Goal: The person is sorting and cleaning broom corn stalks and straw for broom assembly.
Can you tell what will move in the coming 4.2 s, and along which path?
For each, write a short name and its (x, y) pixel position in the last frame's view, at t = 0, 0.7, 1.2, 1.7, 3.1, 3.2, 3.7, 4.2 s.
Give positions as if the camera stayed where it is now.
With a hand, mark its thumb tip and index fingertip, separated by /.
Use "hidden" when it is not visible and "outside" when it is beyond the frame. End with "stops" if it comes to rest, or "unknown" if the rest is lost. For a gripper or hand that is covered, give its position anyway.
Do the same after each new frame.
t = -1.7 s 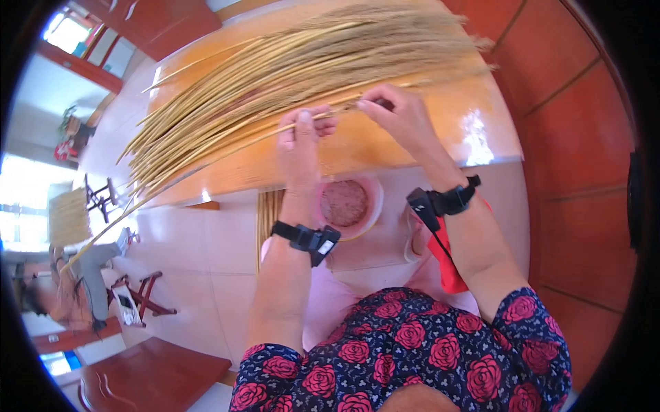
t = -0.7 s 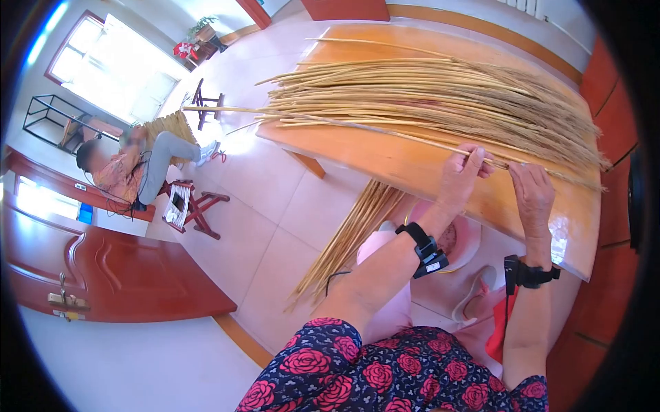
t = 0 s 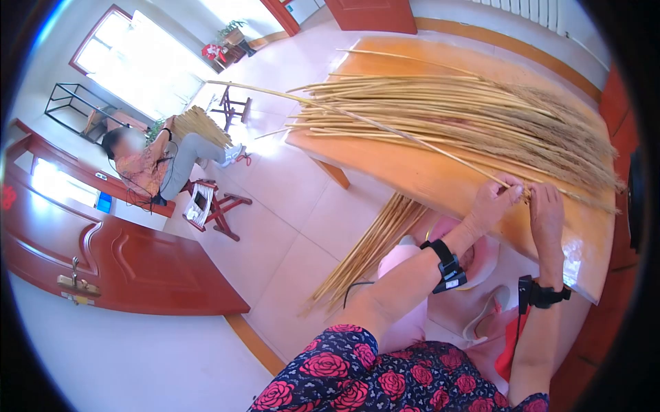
broom corn stalk with seed head: (412, 139) (409, 146) (398, 156) (433, 154) (470, 158) (470, 157) (471, 156) (468, 162)
left hand: (519, 189)/(519, 186) (505, 174)/(508, 176) (500, 167)/(503, 165) (497, 167)/(499, 161) (513, 179)/(512, 178) (512, 179)/(513, 177) (513, 181)/(514, 180) (518, 192)/(516, 186)
right hand: (534, 194)/(535, 188) (551, 193)/(551, 192) (501, 238)/(499, 240) (494, 238)/(491, 232) (529, 200)/(533, 194) stops

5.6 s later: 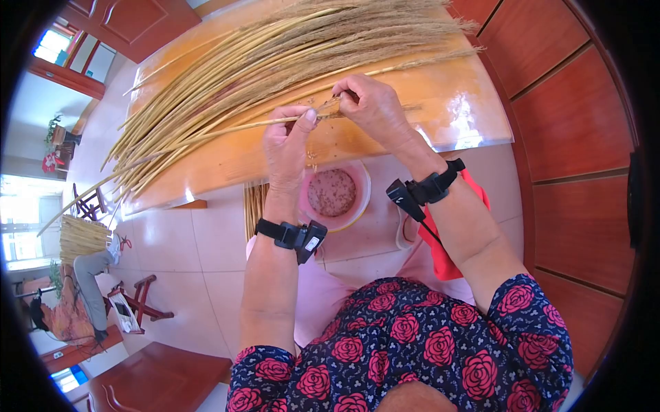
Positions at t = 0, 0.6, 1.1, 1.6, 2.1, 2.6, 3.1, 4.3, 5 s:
left hand: (312, 114)/(306, 110) (306, 112)/(301, 109) (306, 111)/(302, 108) (304, 112)/(299, 108) (302, 112)/(297, 108) (310, 114)/(305, 110) (296, 113)/(290, 108) (298, 113)/(292, 108) (302, 115)/(296, 108)
right hand: (345, 93)/(342, 90) (349, 94)/(346, 89) (328, 106)/(325, 101) (337, 97)/(341, 96) (333, 102)/(330, 102) (339, 106)/(338, 103) (347, 95)/(349, 96) (345, 93)/(343, 94) (334, 112)/(330, 111)

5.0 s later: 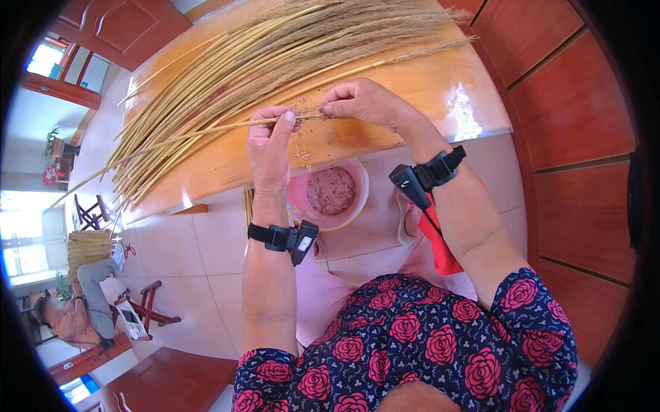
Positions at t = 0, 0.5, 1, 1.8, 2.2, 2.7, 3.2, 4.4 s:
broom corn stalk with seed head: (222, 127) (226, 134) (227, 136) (228, 132) (225, 134) (222, 137) (224, 132) (216, 142)
left hand: (291, 115)/(284, 109) (304, 115)/(299, 107) (301, 114)/(298, 109) (304, 115)/(301, 110) (299, 113)/(293, 109) (290, 114)/(285, 110) (297, 115)/(292, 110) (277, 113)/(273, 110)
right hand: (324, 111)/(320, 110) (321, 107)/(318, 107) (323, 103)/(318, 102) (319, 93)/(315, 87) (325, 93)/(316, 91) (331, 90)/(328, 85) (320, 108)/(317, 106) (328, 91)/(323, 86)

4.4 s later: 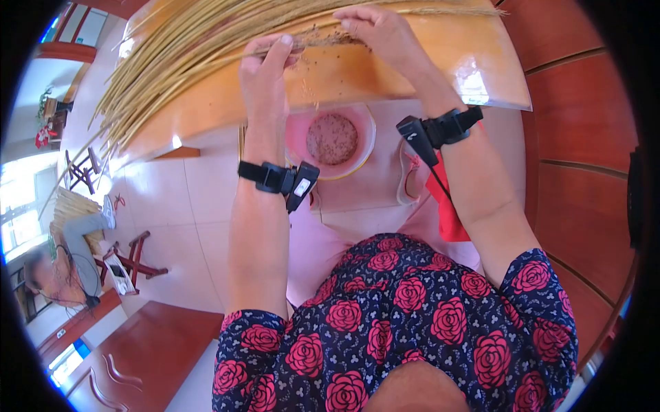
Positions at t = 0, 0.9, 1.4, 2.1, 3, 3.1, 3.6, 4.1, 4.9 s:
broom corn stalk with seed head: (211, 68) (224, 54) (210, 64) (205, 59) (221, 49) (212, 53) (209, 54) (214, 45) (222, 44)
left hand: (286, 40)/(281, 37) (311, 44)/(307, 40) (281, 37)/(279, 36) (277, 40)/(275, 37) (301, 40)/(299, 40) (287, 38)/(285, 38) (279, 41)/(275, 39) (294, 37)/(284, 30) (308, 42)/(296, 33)
right hand: (346, 23)/(341, 19) (332, 36)/(333, 36) (345, 21)/(345, 19) (340, 26)/(338, 26) (334, 29)/(336, 29) (342, 24)/(346, 26) (335, 40)/(332, 38) (336, 46)/(335, 48) (341, 40)/(344, 37)

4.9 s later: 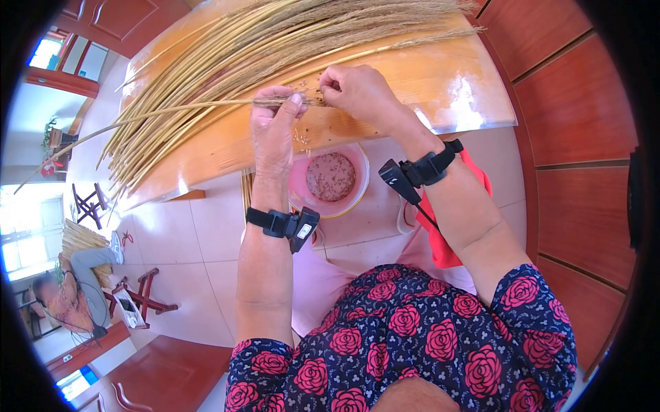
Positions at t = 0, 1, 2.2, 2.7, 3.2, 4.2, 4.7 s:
broom corn stalk with seed head: (221, 102) (218, 108) (207, 114) (210, 115) (211, 103) (216, 110) (218, 106)
left hand: (297, 98)/(286, 89) (292, 98)/(281, 86) (275, 94)/(268, 93) (272, 92)/(266, 91) (277, 95)/(273, 87) (290, 96)/(282, 91) (295, 97)/(286, 93)
right hand: (327, 91)/(330, 87) (320, 97)/(319, 98) (331, 72)/(335, 72) (308, 103)/(304, 89) (317, 100)/(313, 94) (313, 94)/(315, 89) (320, 86)/(323, 81)

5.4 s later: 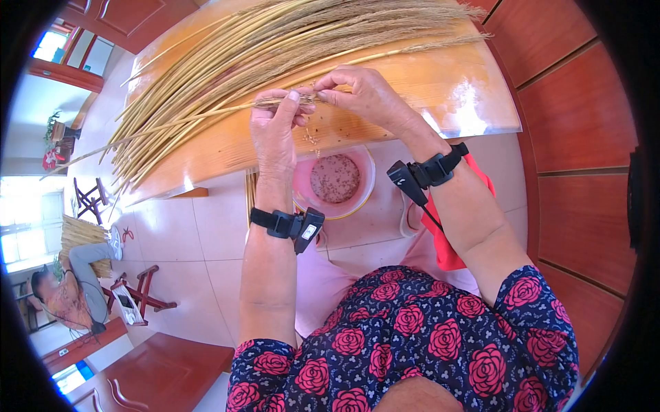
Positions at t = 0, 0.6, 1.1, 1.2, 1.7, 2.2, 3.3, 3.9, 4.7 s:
left hand: (294, 94)/(289, 94) (299, 95)/(290, 88) (301, 94)/(291, 88) (297, 94)/(288, 88) (301, 93)/(290, 88) (302, 94)/(291, 88) (299, 92)/(289, 88) (304, 93)/(296, 89) (299, 97)/(281, 81)

